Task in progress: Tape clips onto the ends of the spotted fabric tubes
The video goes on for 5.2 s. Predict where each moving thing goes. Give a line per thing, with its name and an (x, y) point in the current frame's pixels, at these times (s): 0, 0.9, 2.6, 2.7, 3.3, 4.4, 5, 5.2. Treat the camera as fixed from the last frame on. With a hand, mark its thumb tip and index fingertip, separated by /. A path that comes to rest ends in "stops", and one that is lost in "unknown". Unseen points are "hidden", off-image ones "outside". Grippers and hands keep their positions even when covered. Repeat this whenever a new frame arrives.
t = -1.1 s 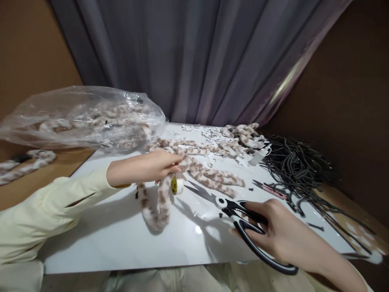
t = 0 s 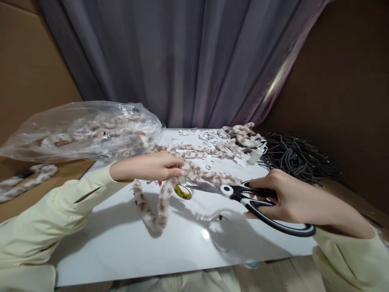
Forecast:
black and white scissors: (239, 193) (232, 183) (234, 194) stops
white tape roll with yellow core: (183, 191) (185, 196) (187, 210) stops
spotted furry fabric tube: (156, 224) (160, 223) (153, 214) (154, 213) (160, 214) (157, 218) (155, 215) (158, 215)
left hand: (185, 173)/(170, 175) (192, 175)/(177, 178) (182, 160)/(176, 167) (181, 161)/(176, 167) (186, 170)/(182, 175) (186, 171)/(182, 180) (187, 167)/(183, 169) (189, 168)/(184, 172)
right hand: (255, 208)/(268, 207) (242, 195)/(255, 194) (223, 183)/(229, 194) (204, 182)/(205, 198) (188, 177)/(191, 188) (189, 175)/(190, 179) (186, 176)/(182, 169) (188, 173)/(183, 164)

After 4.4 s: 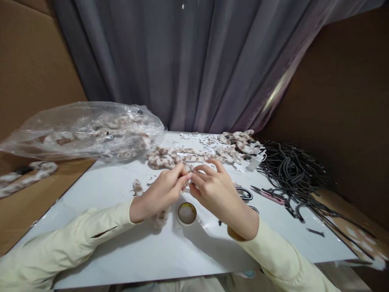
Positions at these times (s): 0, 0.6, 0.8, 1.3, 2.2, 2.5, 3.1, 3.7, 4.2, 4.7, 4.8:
spotted furry fabric tube: (159, 221) (157, 217) (159, 217) (156, 226) (122, 153) (153, 155) (166, 197) (155, 203) (150, 211) (149, 207) (148, 208)
left hand: (190, 175)/(186, 183) (190, 171)/(186, 173) (192, 172)/(187, 175) (183, 186)/(180, 187) (96, 128)/(101, 128) (108, 147)/(126, 146) (138, 167)/(144, 160) (133, 168)/(132, 154) (134, 165)/(135, 152) stops
right hand: (191, 178)/(192, 183) (188, 179)/(184, 172) (190, 176)/(185, 167) (182, 183)/(175, 171) (137, 134)/(124, 131) (180, 122)/(181, 120) (185, 162)/(189, 169) (130, 180)/(134, 175) (130, 176)/(136, 181) (121, 189)/(128, 185) (120, 188)/(128, 183)

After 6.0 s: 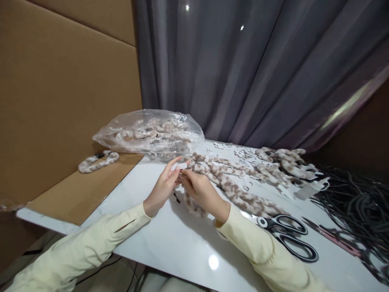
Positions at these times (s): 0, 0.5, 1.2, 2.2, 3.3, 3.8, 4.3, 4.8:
spotted furry fabric tube: (194, 208) (192, 209) (186, 201) (178, 196) (178, 198) (172, 207) (165, 205) (158, 212)
left hand: (182, 166)/(182, 157) (184, 174)/(184, 159) (191, 179)/(192, 181) (189, 177)/(187, 182) (190, 177)/(190, 180) (189, 177)/(190, 182) (179, 178)/(183, 182) (171, 198)/(181, 205)
right hand: (182, 178)/(179, 180) (185, 177)/(184, 174) (198, 176)/(183, 172) unknown

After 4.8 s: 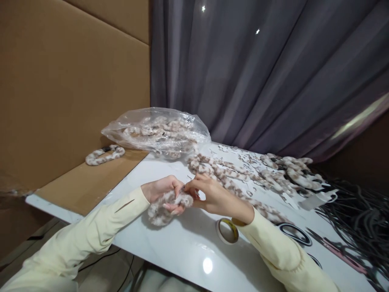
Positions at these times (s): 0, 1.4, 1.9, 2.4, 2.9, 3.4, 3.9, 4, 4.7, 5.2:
white tape roll with yellow core: (227, 231) (227, 231) (227, 231) (227, 231) (227, 231) (227, 231) (227, 231) (227, 231) (237, 230) (238, 218)
spotted furry fabric tube: (163, 209) (201, 209) (200, 212) (185, 198) (203, 212) (185, 198) (221, 201) (239, 208) (246, 218) (240, 205)
left hand: (177, 197)/(186, 205) (206, 212)/(195, 220) (209, 225)/(197, 216) (201, 217)/(196, 220) (201, 215)/(194, 215) (202, 214)/(195, 216) (219, 205)/(210, 212) (233, 213)/(224, 219) (240, 221)/(228, 225) (238, 209)/(229, 214)
right hand: (190, 199)/(185, 196) (204, 213)/(200, 212) (205, 213)/(201, 211) (204, 216)/(201, 216) (205, 214)/(202, 214) (207, 215)/(202, 212) (249, 221)/(244, 215) (254, 241)/(249, 233) (254, 238)/(250, 243) (263, 236)/(259, 239)

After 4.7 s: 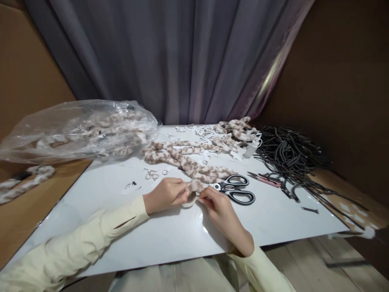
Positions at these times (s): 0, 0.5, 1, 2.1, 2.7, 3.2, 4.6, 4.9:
white tape roll with yellow core: (190, 199) (187, 189) (186, 190) (178, 183) (178, 201) (171, 187) (180, 196) (176, 189)
spotted furry fabric tube: (194, 186) (188, 176) (189, 178) (184, 170) (155, 188) (153, 187) (153, 195) (153, 193)
left hand: (189, 190)/(182, 198) (186, 181)/(182, 188) (186, 181)/(180, 191) (180, 172)/(174, 183) (171, 163)/(161, 182) (172, 161)/(165, 178) (172, 174)/(166, 187) (173, 170)/(165, 184)
right hand: (204, 198)/(201, 204) (207, 195)/(205, 198) (195, 201)/(199, 198) (218, 180)/(221, 186) (195, 157)/(196, 165) (187, 155)/(193, 161) (182, 158)/(186, 155) (181, 158)/(186, 157)

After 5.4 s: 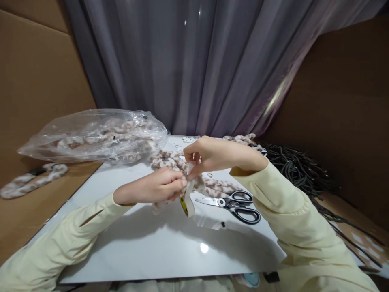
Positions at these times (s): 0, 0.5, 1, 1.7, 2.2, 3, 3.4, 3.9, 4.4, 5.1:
white tape roll with yellow core: (187, 204) (193, 218) (193, 223) (185, 222) (184, 226) (190, 216) (186, 222) (186, 222) (187, 216) (190, 206)
spotted furry fabric tube: (160, 205) (193, 192) (193, 197) (197, 199) (195, 195) (194, 192) (192, 194) (186, 193) (175, 207) (179, 201)
left hand: (186, 184)/(176, 197) (192, 197)/(178, 206) (190, 202)/(177, 206) (190, 200)/(180, 207) (190, 198)/(177, 203) (189, 198)/(182, 205) (186, 198)/(176, 207) (189, 197)/(181, 207) (199, 192)/(188, 199) (199, 186)/(191, 193)
right hand: (191, 176)/(194, 168) (196, 193)/(195, 179) (198, 195)/(192, 173) (199, 195)/(208, 178) (201, 188)/(202, 193) (199, 194)/(190, 191) (196, 194)/(194, 200) (194, 197)/(194, 201) (192, 194)/(190, 196) (195, 188)/(193, 194)

